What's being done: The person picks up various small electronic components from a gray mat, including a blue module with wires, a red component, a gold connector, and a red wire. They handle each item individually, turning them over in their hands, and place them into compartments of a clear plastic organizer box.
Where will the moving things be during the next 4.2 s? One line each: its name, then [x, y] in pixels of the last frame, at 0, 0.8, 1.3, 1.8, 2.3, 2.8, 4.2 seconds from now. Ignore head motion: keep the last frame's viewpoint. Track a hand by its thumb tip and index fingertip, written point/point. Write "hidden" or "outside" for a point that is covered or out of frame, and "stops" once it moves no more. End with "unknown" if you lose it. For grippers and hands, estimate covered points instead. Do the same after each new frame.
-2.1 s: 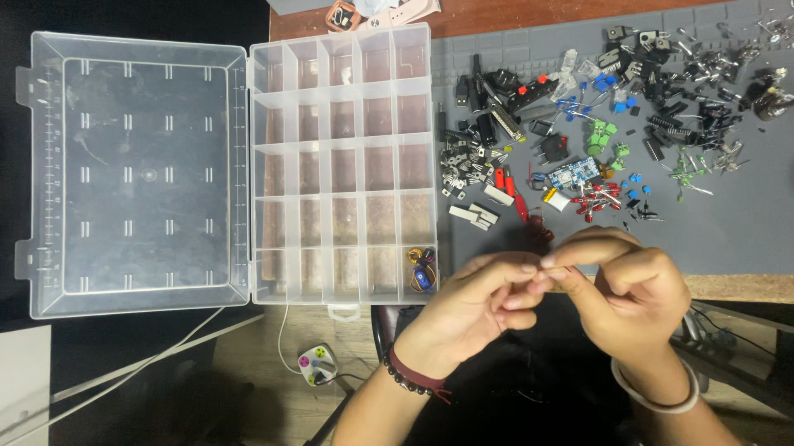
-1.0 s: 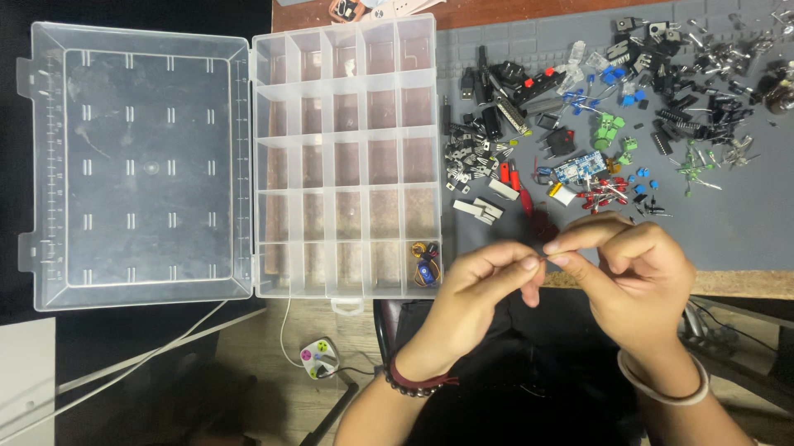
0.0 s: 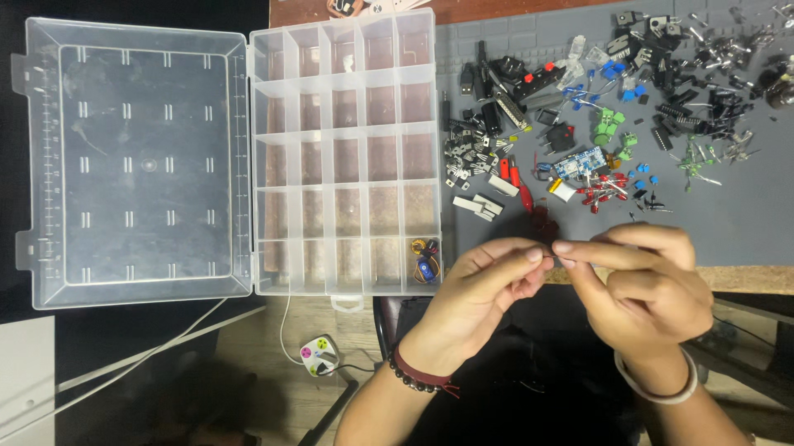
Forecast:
left hand: [539, 254]/[551, 262] [526, 261]/[534, 253] [539, 271]/[544, 286] [533, 259]/[542, 251] [521, 248]/[527, 252] [528, 252]/[534, 251] [527, 253]/[533, 250]
right hand: [574, 245]/[623, 307] [566, 245]/[552, 249] [559, 247]/[557, 245] [583, 246]/[563, 254] [556, 249]/[556, 247] [565, 241]/[562, 243] [555, 258]/[553, 249]

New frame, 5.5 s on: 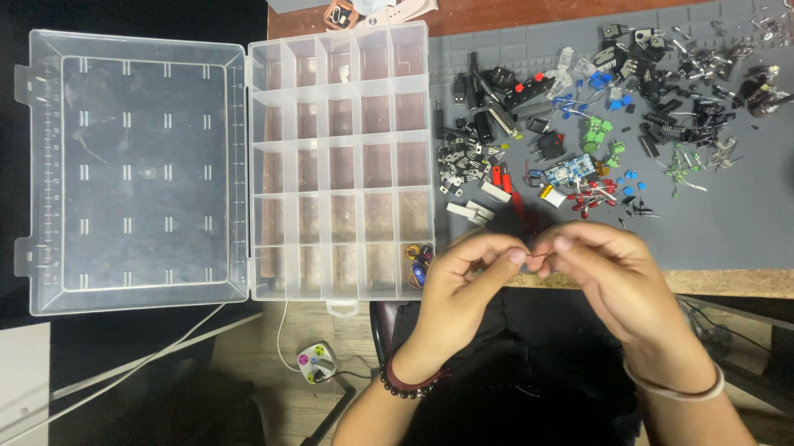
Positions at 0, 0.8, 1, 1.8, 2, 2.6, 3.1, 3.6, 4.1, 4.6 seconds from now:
thin red wire: [537, 255] [524, 257] [529, 261] [530, 272] [534, 271] [532, 274] [536, 275] [531, 279] [538, 265] [536, 260]
left hand: [523, 255]/[530, 259] [512, 252]/[514, 260] [516, 256]/[524, 261] [515, 268]/[520, 269] [521, 272]/[526, 276] [521, 270]/[525, 274] [522, 273]/[524, 277] [521, 273]/[526, 277] [524, 270]/[531, 273] [513, 262]/[524, 267]
right hand: [555, 246]/[538, 250] [534, 256]/[540, 261] [538, 256]/[549, 260] [566, 259]/[546, 288] [552, 253]/[540, 288] [537, 282]/[529, 282] [558, 269]/[534, 279] [534, 292]/[529, 293] [552, 257]/[555, 259] [587, 256]/[586, 252]

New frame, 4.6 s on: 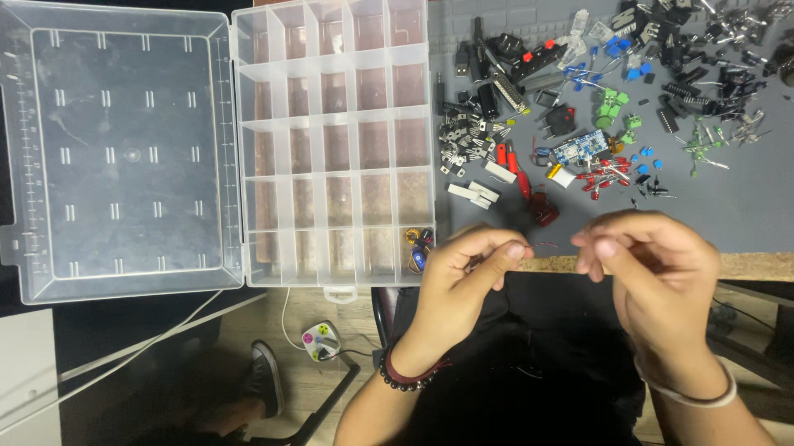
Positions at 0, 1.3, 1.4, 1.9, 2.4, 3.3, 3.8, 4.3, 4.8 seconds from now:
thin red wire: [542, 245] [539, 249] [541, 251] [548, 255] [572, 282] [542, 258] [558, 260] [551, 255] [547, 260]
left hand: [518, 247]/[529, 253] [530, 258]/[538, 259] [531, 259]/[539, 260] [533, 261]/[547, 267] [556, 293]/[545, 313] [528, 257]/[531, 261] [541, 257]/[567, 281] [532, 258]/[538, 248] [535, 260]/[542, 258]
right hand: [597, 240]/[595, 235] [542, 247]/[546, 245] [543, 243]/[547, 248] [549, 230]/[567, 256] [579, 257]/[605, 279] [553, 256]/[546, 274] [574, 256]/[576, 250] [564, 243]/[567, 249] [558, 268]/[560, 257]

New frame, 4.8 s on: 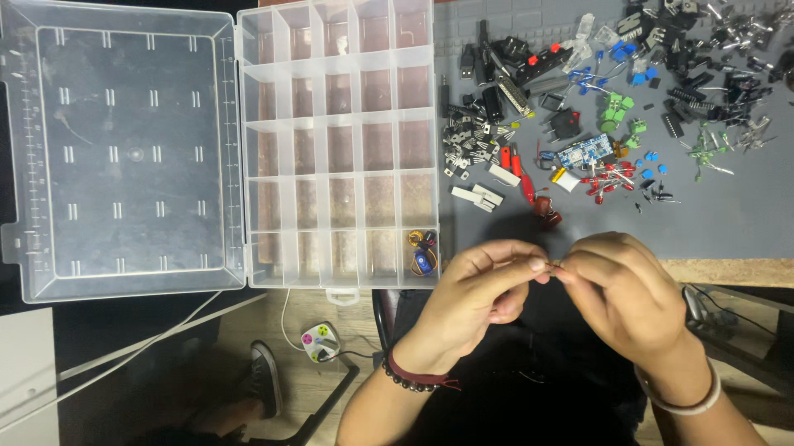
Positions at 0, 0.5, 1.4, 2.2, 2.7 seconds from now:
thin red wire: [553, 265] [558, 262] [526, 259] [563, 270] [542, 274]
left hand: [541, 265]/[548, 263] [537, 264]/[543, 259] [512, 244]/[514, 275] [550, 283]/[542, 303] [541, 298]/[549, 303]
right hand: [564, 274]/[566, 262] [568, 259]/[556, 289] [550, 260]/[544, 253] [565, 239]/[586, 265] [595, 217]/[612, 245]

